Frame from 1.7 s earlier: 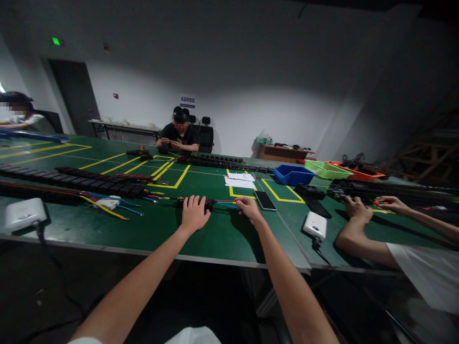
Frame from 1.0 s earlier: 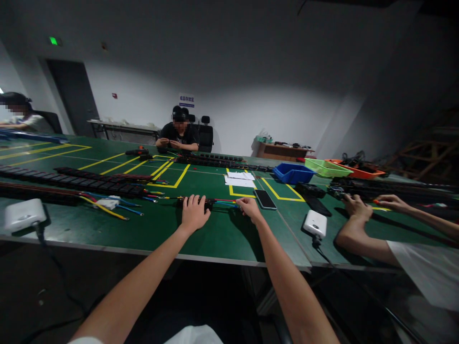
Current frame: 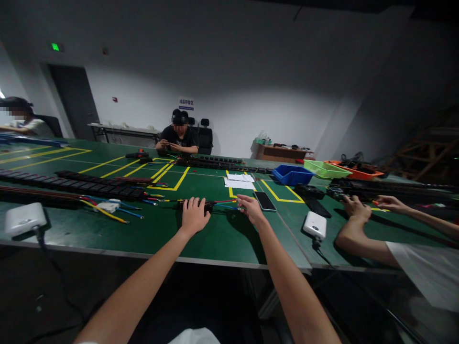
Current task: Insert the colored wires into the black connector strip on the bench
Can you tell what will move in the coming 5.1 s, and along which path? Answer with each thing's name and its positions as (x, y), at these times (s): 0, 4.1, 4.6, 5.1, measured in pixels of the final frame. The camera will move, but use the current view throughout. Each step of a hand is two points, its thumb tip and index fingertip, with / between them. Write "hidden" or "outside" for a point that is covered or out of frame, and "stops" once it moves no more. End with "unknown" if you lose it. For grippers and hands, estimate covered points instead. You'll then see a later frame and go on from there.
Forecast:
right hand: (237, 201)/(236, 197) (373, 189)/(355, 195) unknown

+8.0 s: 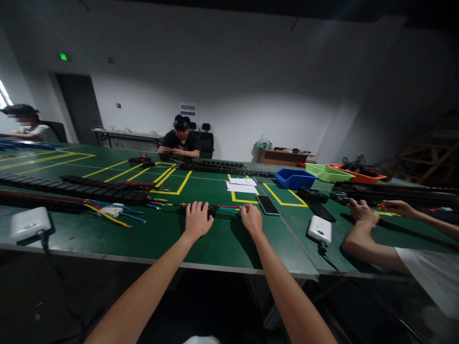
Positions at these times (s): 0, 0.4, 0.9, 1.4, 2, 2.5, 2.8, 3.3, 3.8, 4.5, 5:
right hand: (244, 206)/(243, 206) (241, 206)/(241, 214) (243, 204)/(241, 203) (243, 204)/(241, 209) (242, 207)/(239, 212) (242, 204)/(239, 198) (241, 205)/(238, 206) (242, 204)/(239, 206) (241, 205)/(239, 211) (241, 204)/(239, 202) (241, 205)/(239, 207)

